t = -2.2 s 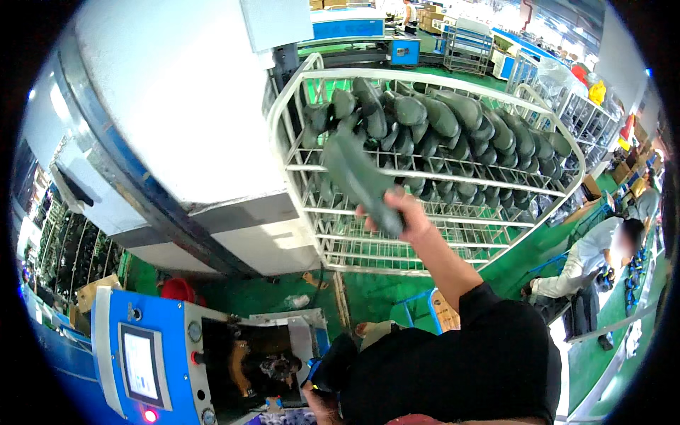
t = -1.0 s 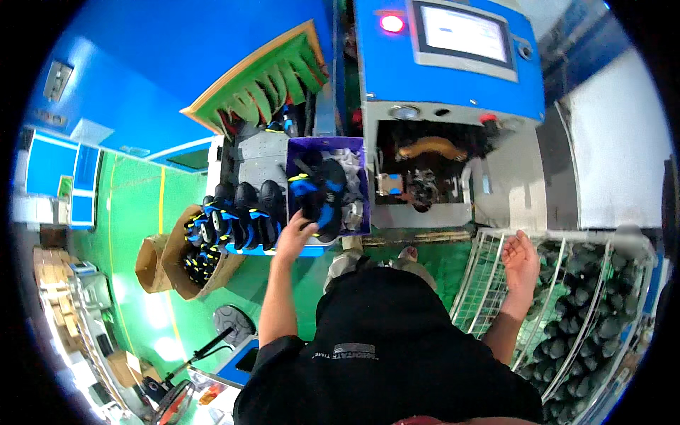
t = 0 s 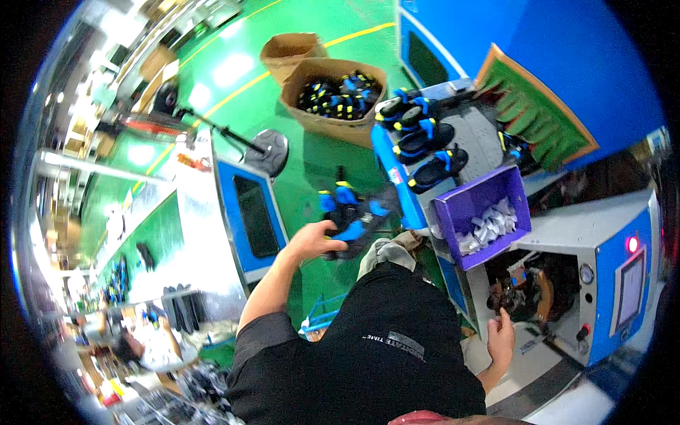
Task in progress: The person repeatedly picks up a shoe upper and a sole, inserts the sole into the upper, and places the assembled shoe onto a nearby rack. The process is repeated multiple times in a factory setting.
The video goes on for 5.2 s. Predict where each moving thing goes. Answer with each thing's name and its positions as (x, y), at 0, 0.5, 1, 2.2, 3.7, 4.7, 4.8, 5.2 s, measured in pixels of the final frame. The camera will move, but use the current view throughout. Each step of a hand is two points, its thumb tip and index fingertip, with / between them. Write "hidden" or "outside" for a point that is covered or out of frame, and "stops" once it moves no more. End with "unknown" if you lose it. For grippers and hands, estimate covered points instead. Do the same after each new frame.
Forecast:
black and blue shoe: (363, 223) (190, 238) hidden hidden hidden hidden hidden hidden
black and blue shoe: (342, 206) (178, 244) hidden hidden hidden hidden hidden hidden
black and blue shoe: (513, 146) (513, 146) (517, 161) (535, 287) (531, 309) (471, 319) (474, 309) (494, 377)
dark green shoe last: hidden hidden hidden (530, 245) hidden (509, 313) (513, 310) (476, 397)
left hand: (344, 247)/(333, 232) (221, 211)/(222, 217) (512, 175)/(493, 162) (508, 273)/(498, 261) (489, 244)/(480, 253) (470, 308)/(454, 307) (472, 295)/(454, 290) (460, 352)/(468, 335)
right hand: (493, 323)/(503, 309) (542, 284)/(548, 268) (589, 290)/(604, 288) (520, 294)/(555, 280) (521, 303)/(549, 312) (498, 318)/(503, 314) (504, 315)/(509, 313) (459, 397)/(454, 392)

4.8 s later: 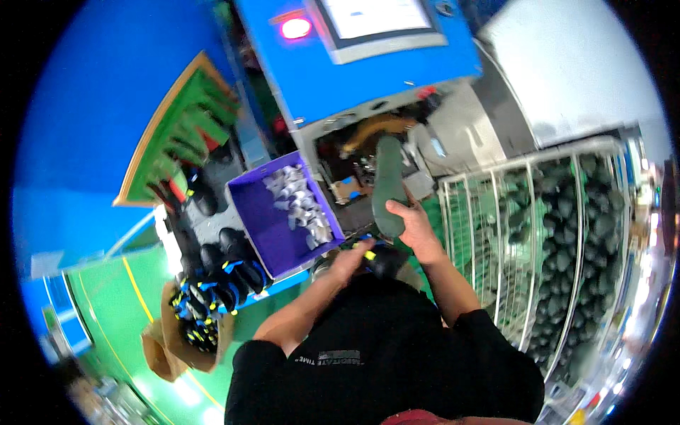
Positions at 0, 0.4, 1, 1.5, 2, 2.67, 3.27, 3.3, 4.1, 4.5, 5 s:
black and blue shoe: (382, 260) (423, 252) (452, 250) (457, 245) (432, 260) (431, 252) (256, 230) (260, 228) (270, 227) stops
black and blue shoe: (200, 189) (200, 189) (200, 189) (200, 189) (200, 189) (200, 189) (200, 189) (200, 189) (198, 197) (279, 222) (418, 237)
dark green shoe last: (389, 186) (490, 225) (524, 257) (493, 281) (521, 255) (525, 253) hidden hidden hidden hidden hidden
dark green shoe last: hidden hidden hidden hidden hidden hidden hidden hidden hidden (258, 229) (382, 228)
left hand: (370, 241)/(366, 248) (431, 275)/(413, 257) (467, 262)/(452, 248) (473, 258)/(460, 243) (438, 270)/(426, 253) (439, 259)/(423, 248) (275, 262)/(269, 257) (277, 255)/(272, 253) (193, 193)/(201, 188) (313, 276)/(286, 242) (402, 278)/(397, 283)
right hand: (393, 207)/(393, 185) (487, 245)/(479, 262) (524, 284)/(514, 260) (486, 286)/(492, 291) (511, 259)/(518, 265) (511, 250)/(516, 254) (395, 196)/(386, 187) (380, 184)/(370, 170) (329, 142)/(336, 101) (301, 243)/(297, 176) (419, 211)/(397, 217)

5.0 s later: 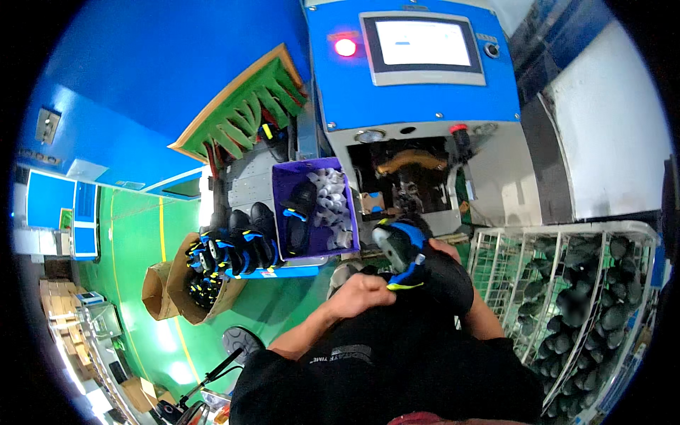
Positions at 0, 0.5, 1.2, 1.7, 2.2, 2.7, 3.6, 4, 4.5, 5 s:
black and blue shoe: (299, 215) (299, 215) (299, 215) (299, 215) (299, 215) (299, 215) (299, 215) (299, 215) (294, 210) (254, 228)
black and blue shoe: (420, 266) (437, 254) (415, 196) (416, 189) (398, 278) (405, 271) (449, 302) (378, 287) (311, 211) (256, 237)
dark green shoe last: (391, 246) (408, 245) hidden hidden (423, 218) (449, 256) (523, 329) hidden hidden hidden
white plastic insert: hidden (400, 235) (354, 233) hidden hidden hidden hidden hidden hidden hidden
left hand: (391, 298)/(385, 302) (411, 237)/(406, 242) (358, 237)/(356, 242) (355, 239)/(354, 242) (404, 258)/(410, 277) (371, 242)/(376, 248) (431, 283)/(414, 284) (325, 275)/(326, 269) (321, 247)/(314, 240) (296, 268)/(290, 258)
right hand: (430, 242)/(409, 242) (441, 261)/(444, 222) (414, 193)/(430, 159) (419, 202)/(442, 175) (436, 263)/(458, 243) (445, 288)/(458, 268) (516, 338)/(519, 343) (499, 317)/(505, 321) (435, 261)/(435, 252) (427, 263)/(429, 255)

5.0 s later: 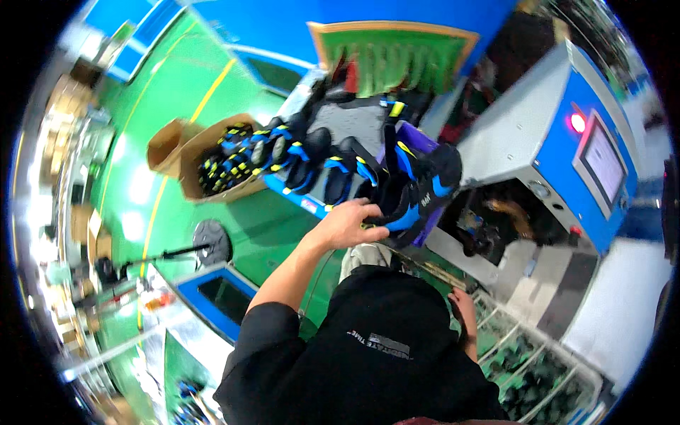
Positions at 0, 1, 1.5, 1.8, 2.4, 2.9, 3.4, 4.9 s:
black and blue shoe: (395, 175) (187, 358) hidden hidden hidden hidden hidden hidden
black and blue shoe: (423, 197) (197, 369) hidden hidden hidden hidden hidden hidden
black and blue shoe: (402, 109) (402, 109) (394, 114) (380, 111) (486, 237) (487, 296) (508, 271) (503, 283)
dark green shoe last: hidden hidden hidden hidden hidden (482, 267) (502, 246) (497, 258)
left hand: (383, 234)/(377, 219) (268, 236)/(265, 233) (404, 134)/(383, 120) (380, 119)/(372, 106) (466, 253)/(447, 219) (472, 252)/(468, 257) (446, 252)/(433, 246) (463, 275)/(464, 264)
right hand: (450, 295)/(453, 288) (508, 224)/(517, 204) (540, 210)/(562, 193) (536, 203)/(558, 188) (476, 251)/(508, 217) (503, 300)/(500, 272) (510, 263)/(533, 250) (506, 286)/(520, 268)

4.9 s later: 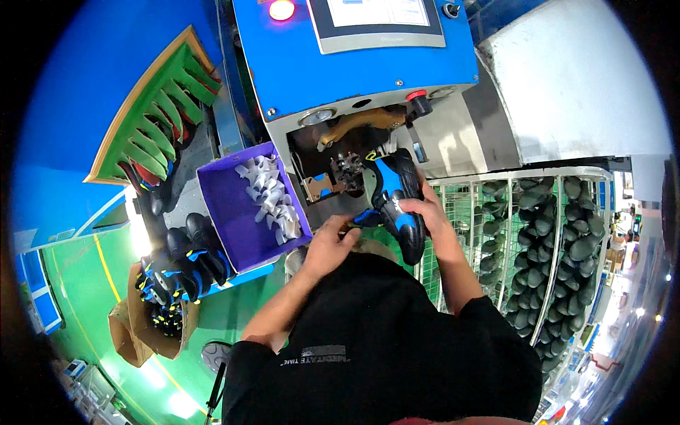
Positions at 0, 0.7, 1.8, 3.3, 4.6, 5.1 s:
black and blue shoe: (399, 202) (356, 156) (348, 264) (368, 260) (231, 217) (231, 217)
black and blue shoe: (160, 194) (160, 194) hidden hidden (160, 186) (266, 207)
dark green shoe last: (373, 185) hidden (349, 183) hidden hidden hidden
left hand: (357, 232)/(351, 219) (316, 228)/(312, 224) (335, 242)/(334, 248) (328, 285)/(315, 270) (171, 187)/(159, 185) (279, 255)/(244, 213)
right hand: (404, 201)/(406, 166) (349, 176)/(369, 134) (345, 194)/(354, 171) (458, 269)/(464, 273) (314, 133)/(332, 84) (278, 246)/(276, 166)

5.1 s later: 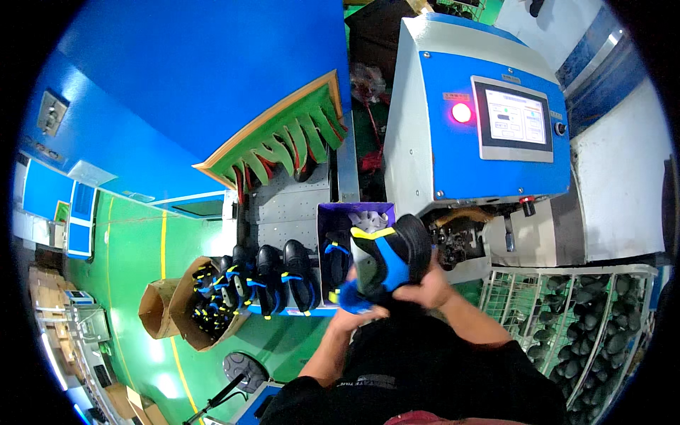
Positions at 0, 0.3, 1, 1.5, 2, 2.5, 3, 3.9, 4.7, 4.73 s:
black and blue shoe: (388, 260) (447, 307) (473, 294) (467, 258) (468, 249) (452, 325) (414, 307) (460, 335) (359, 267) (371, 262)
dark green shoe last: (365, 263) (414, 286) (446, 280) (453, 276) (460, 272) (466, 267) (458, 283) (503, 393) hidden hidden
white plastic insert: hidden hidden (438, 281) (396, 287) hidden hidden hidden hidden hidden hidden
left hand: (386, 302)/(362, 260) (417, 309)/(414, 308) (446, 284)/(436, 283) (398, 290)/(397, 293) (384, 286)/(382, 288) (451, 298)/(456, 318) (411, 287)/(407, 293) (460, 330)/(445, 331) (346, 294)/(335, 284) (354, 292)/(343, 282)
right hand: (395, 295)/(411, 231) (454, 281)/(440, 290) (480, 296)/(486, 260) (457, 253)/(468, 220) (460, 246)/(478, 218) (458, 340)/(473, 311) (458, 311)/(470, 280) (500, 401)/(499, 400) (469, 325)/(467, 318) (471, 323)/(470, 317)

